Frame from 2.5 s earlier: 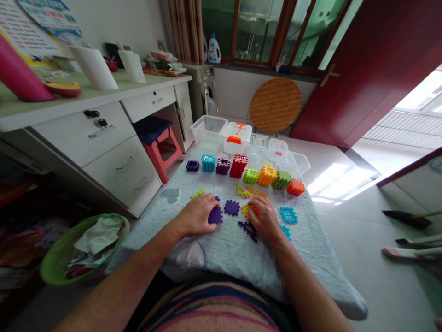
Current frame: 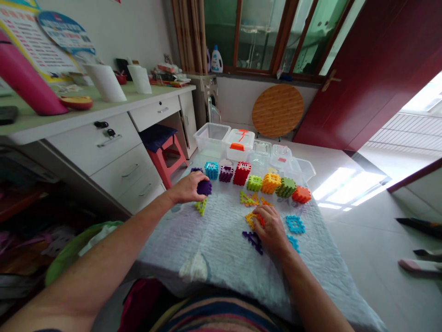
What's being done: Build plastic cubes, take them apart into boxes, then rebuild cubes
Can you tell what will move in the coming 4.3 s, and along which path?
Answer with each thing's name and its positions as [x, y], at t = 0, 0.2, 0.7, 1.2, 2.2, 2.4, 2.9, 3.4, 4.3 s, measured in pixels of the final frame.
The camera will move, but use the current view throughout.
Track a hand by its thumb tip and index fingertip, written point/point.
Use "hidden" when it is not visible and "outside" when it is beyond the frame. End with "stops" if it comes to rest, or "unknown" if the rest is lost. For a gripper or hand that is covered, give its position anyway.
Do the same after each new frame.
solid purple square tile: [204, 186] [195, 171] stops
solid purple square tile: [205, 190] [195, 175] hidden hidden hidden hidden hidden hidden hidden
yellow square tile: [251, 220] [251, 220] [251, 220] [251, 220] [256, 222] [244, 220] [240, 219] [239, 219] [245, 223]
orange square tile: [260, 220] [259, 220] [259, 218] [259, 218] [265, 211] [260, 212] [252, 213] [254, 216] [255, 222]
left hand: [205, 196]/[209, 183] [193, 180]/[197, 169] [195, 175]/[199, 167] [196, 177]/[200, 162] [253, 248]/[255, 233] [243, 233]/[242, 229] [233, 213]/[238, 205] [242, 231]/[242, 211] [237, 219]/[245, 221]
right hand: [256, 218]/[251, 217] [255, 218]/[251, 217] [254, 218]/[251, 217] [254, 217]/[251, 216] [265, 213]/[263, 205] [260, 217]/[256, 210] [256, 215]/[251, 214] [260, 216]/[255, 213] [242, 229]/[240, 213]

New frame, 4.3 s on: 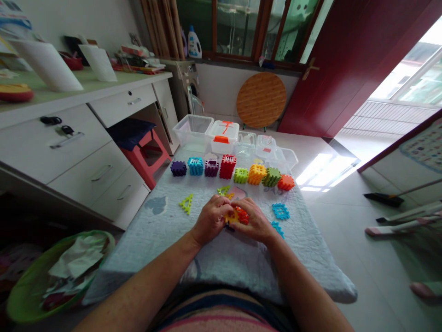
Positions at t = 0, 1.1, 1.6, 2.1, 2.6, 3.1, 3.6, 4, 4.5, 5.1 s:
yellow square tile: [233, 217] [260, 169] stops
orange square tile: [242, 215] hidden [281, 184] [287, 181] stops
blue square tile: [280, 211] [280, 211] [280, 211] [272, 207] [263, 200] stops
blue square tile: [277, 230] [277, 230] [277, 230] [277, 230] [277, 230] [277, 230] [275, 220] [272, 226] [267, 201] [261, 200]
orange triangle tile: hidden [250, 222] [250, 222] [250, 222] [250, 222] [250, 222] [250, 222] [240, 215] stops
orange triangle tile: hidden [233, 209] [215, 198] [208, 195] stops
left hand: [225, 214]/[233, 215] [231, 217]/[235, 207] [216, 203]/[218, 194] [231, 220]/[233, 210] [231, 222]/[232, 220] [230, 219]/[235, 216] [244, 229]/[245, 225] [234, 217]/[234, 220] [232, 216]/[235, 217] [231, 214]/[235, 215]
right hand: [229, 223]/[227, 208] [260, 173]/[258, 161] [270, 183]/[268, 174] [269, 209]/[267, 197] [267, 197]/[261, 193] [268, 213]/[272, 206] [273, 223]/[267, 213] [267, 230]/[272, 216] [265, 207]/[268, 195] [259, 206]/[261, 193]

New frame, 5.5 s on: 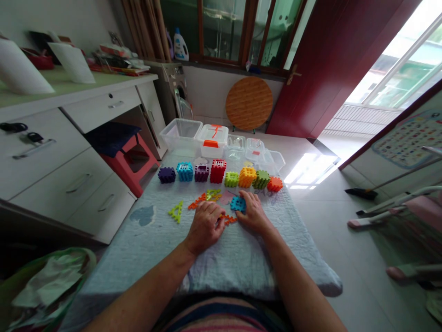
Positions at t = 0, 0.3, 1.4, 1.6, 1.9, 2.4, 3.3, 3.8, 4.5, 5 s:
blue square tile: [238, 206] [238, 206] [238, 206] [214, 197] [183, 167] hidden hidden hidden hidden hidden
blue square tile: [238, 203] [238, 203] [238, 203] [214, 194] [183, 164] [185, 164] [188, 164] [184, 165] stops
orange triangle tile: [229, 219] [229, 219] [229, 219] [229, 219] [229, 219] [229, 219] [229, 219] [229, 219] [225, 220] [247, 198]
orange triangle tile: [198, 201] [198, 201] [198, 201] [198, 201] [198, 201] [198, 201] [198, 201] [202, 200] [217, 204] [230, 207]
left hand: [222, 218]/[225, 217] [227, 220]/[230, 212] [231, 208]/[239, 201] [207, 201]/[219, 191] [175, 172]/[183, 162] [178, 173]/[188, 163] [194, 170]/[197, 155] [204, 207]/[208, 193] [221, 209]/[224, 199] [229, 201]/[233, 197]
right hand: [239, 211]/[238, 193] [240, 212]/[240, 192] [256, 202]/[256, 189] [255, 202]/[256, 190] [254, 201]/[255, 190] [255, 202]/[254, 191] [254, 202]/[252, 192] [253, 202]/[249, 193] [231, 223]/[230, 219] [251, 203]/[250, 201]

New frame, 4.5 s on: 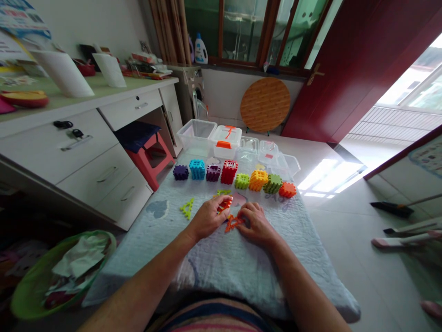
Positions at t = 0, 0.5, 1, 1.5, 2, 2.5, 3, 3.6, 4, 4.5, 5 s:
orange triangle tile: [233, 222] [256, 202] [253, 205] [253, 208] [254, 205] [248, 216] [249, 202] [238, 216] [238, 215] [241, 213] [294, 178]
orange triangle tile: [227, 205] [239, 209] [236, 212] [236, 212] [236, 212] [237, 215] [238, 217] [236, 217] [237, 217] [240, 215] [294, 180]
left hand: [230, 210]/[233, 201] [238, 203]/[243, 200] [231, 225]/[231, 202] [215, 214]/[222, 204] [229, 221]/[236, 208] [230, 217]/[230, 215] [233, 219]/[229, 215] [231, 218]/[229, 216] [231, 218]/[230, 217] [229, 216]/[231, 213] [228, 211]/[231, 208]
right hand: [239, 226]/[238, 221] [260, 207]/[260, 205] [261, 210]/[257, 206] [257, 214]/[254, 208] [253, 211]/[254, 205] [258, 214]/[251, 208] [257, 209]/[258, 210] [245, 222]/[247, 223] [246, 222]/[247, 224] [250, 222]/[251, 223] [297, 188]/[298, 190]

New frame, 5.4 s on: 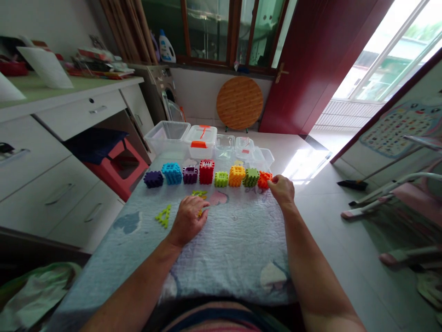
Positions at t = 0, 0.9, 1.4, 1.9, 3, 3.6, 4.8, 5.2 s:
lime green triangle tile: [164, 217] [164, 217] [164, 217] [164, 219] [229, 214] [223, 218] [225, 208] [225, 189]
lime green triangle tile: [200, 194] [198, 197] [214, 209] [223, 201] [229, 196] [225, 215] [225, 206] [225, 187]
left hand: [205, 210]/[209, 207] [194, 203]/[195, 195] [203, 213]/[209, 208] [169, 204]/[169, 199] [226, 216]/[230, 215] [223, 231]/[221, 214] [213, 211]/[217, 205] [207, 203]/[210, 198]
right hand: [270, 182]/[270, 183] [227, 208]/[225, 210] [219, 215]/[217, 205] [228, 206]/[225, 200] [234, 203]/[235, 201] [235, 216]/[231, 213] [235, 213]/[234, 212] [231, 196]/[232, 197]

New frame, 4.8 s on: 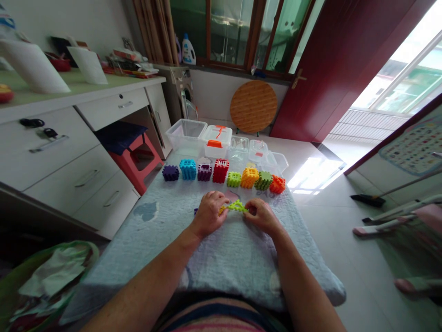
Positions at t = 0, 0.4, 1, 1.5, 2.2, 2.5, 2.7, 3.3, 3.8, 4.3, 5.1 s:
lime green triangle tile: [237, 207] [239, 189] [233, 179] stops
lime green triangle tile: [238, 206] [239, 188] [233, 177] stops
yellow triangle tile: [217, 209] [217, 209] [217, 209] [217, 209] [217, 209] [214, 207] [217, 205] [228, 209] [231, 204] [227, 205] [223, 208]
yellow triangle tile: [222, 210] [222, 210] [222, 210] [222, 210] [222, 210] [222, 210] [210, 215] [219, 199] [224, 210] [220, 210] [224, 210]
left hand: [226, 209]/[230, 204] [221, 201]/[225, 197] [221, 202]/[225, 198] [220, 201]/[224, 197] [207, 192]/[210, 189] [210, 211]/[212, 200] [207, 225]/[214, 209] [218, 204]/[221, 196] [220, 203]/[225, 199] [211, 211]/[215, 202] [220, 212]/[222, 203]
right hand: [246, 214]/[246, 213] [244, 197]/[245, 197] [239, 185]/[239, 185] [237, 182]/[237, 183] [229, 205]/[227, 202] [221, 213]/[219, 209] [227, 211]/[224, 209] [236, 200]/[233, 204] [241, 196]/[239, 198] [237, 209]/[233, 203] [234, 216]/[233, 217]

